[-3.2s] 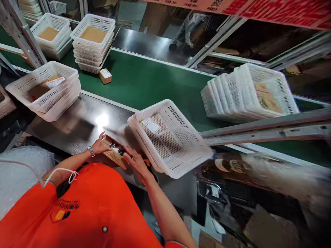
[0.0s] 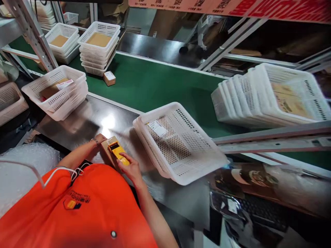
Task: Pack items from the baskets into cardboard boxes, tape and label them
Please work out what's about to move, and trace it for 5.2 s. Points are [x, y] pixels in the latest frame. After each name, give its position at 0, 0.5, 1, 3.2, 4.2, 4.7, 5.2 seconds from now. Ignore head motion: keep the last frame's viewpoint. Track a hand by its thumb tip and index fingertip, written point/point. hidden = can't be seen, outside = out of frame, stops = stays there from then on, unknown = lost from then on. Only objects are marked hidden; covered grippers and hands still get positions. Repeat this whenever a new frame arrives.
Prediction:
small printed cardboard box: [110, 150] [112, 151] [119, 157] [104, 141] [105, 141] stops
yellow tape dispenser: [118, 154] [120, 153] [145, 192] [129, 166] [130, 168] [123, 163] [148, 184]
left hand: [109, 137]/[106, 140] [111, 151]/[117, 141] [107, 150]/[119, 141] [100, 149]/[107, 145] [102, 146]/[108, 145] [104, 145]/[109, 143] [107, 154]/[116, 144]
right hand: [117, 160]/[118, 155] [118, 158]/[118, 153] [141, 194]/[138, 186] [131, 173]/[129, 163] [129, 164]/[128, 161] [124, 170]/[121, 162] [145, 182]/[144, 174]

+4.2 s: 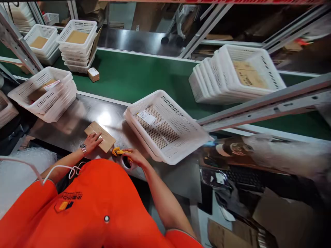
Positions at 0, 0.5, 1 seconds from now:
yellow tape dispenser: [124, 158] [118, 155] [142, 169]
left hand: [97, 142]/[102, 140] [99, 141]/[104, 138] [103, 149]/[110, 138]
right hand: [124, 154]/[123, 152] [120, 161]/[117, 154] [140, 168]/[138, 162]

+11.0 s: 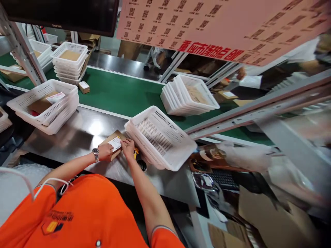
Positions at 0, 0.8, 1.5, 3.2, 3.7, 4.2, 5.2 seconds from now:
small printed cardboard box: [113, 145] [114, 146] [112, 111] hidden [110, 94] stops
white shipping label: [115, 144] [108, 146] [111, 109] hidden [110, 90] stops
plain brown cardboard box: hidden hidden hidden [164, 134] [164, 134] [170, 133] [122, 146]
left hand: [113, 154]/[110, 156] [103, 163]/[108, 159] [91, 161]/[90, 159] [117, 162]/[114, 160] [108, 153]/[106, 154] [110, 149]/[108, 147] [107, 142]/[103, 134]
right hand: [121, 141]/[122, 142] [108, 147]/[112, 138] [109, 125]/[106, 118] unknown

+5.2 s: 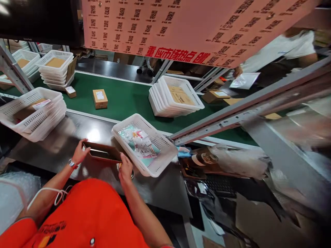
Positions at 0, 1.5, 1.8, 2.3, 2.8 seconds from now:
yellow tape dispenser: [127, 166] [127, 166] [127, 166] [123, 168] [105, 162]
plain brown cardboard box: [103, 152] [100, 155] [100, 156] [100, 162] [99, 169]
left hand: [90, 148]/[87, 140] [96, 155]/[86, 142] [93, 150]/[91, 145] [95, 153]/[95, 149] [101, 155]/[100, 153]
right hand: [121, 153]/[119, 152] [113, 150]/[110, 150] [114, 158]/[114, 152] [123, 172]/[125, 166] [111, 157]/[109, 157]

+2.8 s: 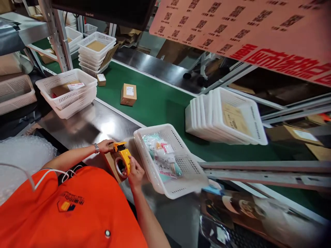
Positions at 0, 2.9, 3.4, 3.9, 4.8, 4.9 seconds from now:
yellow tape dispenser: [123, 160] [139, 173] stops
plain brown cardboard box: [112, 163] [113, 149] [117, 155] [121, 156] stops
bunch of small plastic packets: [164, 151] [164, 151] [163, 150] [164, 150] [116, 151] [116, 151]
left hand: [118, 150]/[116, 148] [97, 139]/[98, 139] [109, 144]/[107, 142] [113, 143]/[112, 143] [113, 138]/[112, 146] [113, 138]/[112, 146]
right hand: [130, 157]/[125, 155] [126, 169]/[128, 157] [155, 153]/[172, 149] [164, 152]/[168, 148] [118, 161]/[114, 148] [119, 162]/[114, 149]

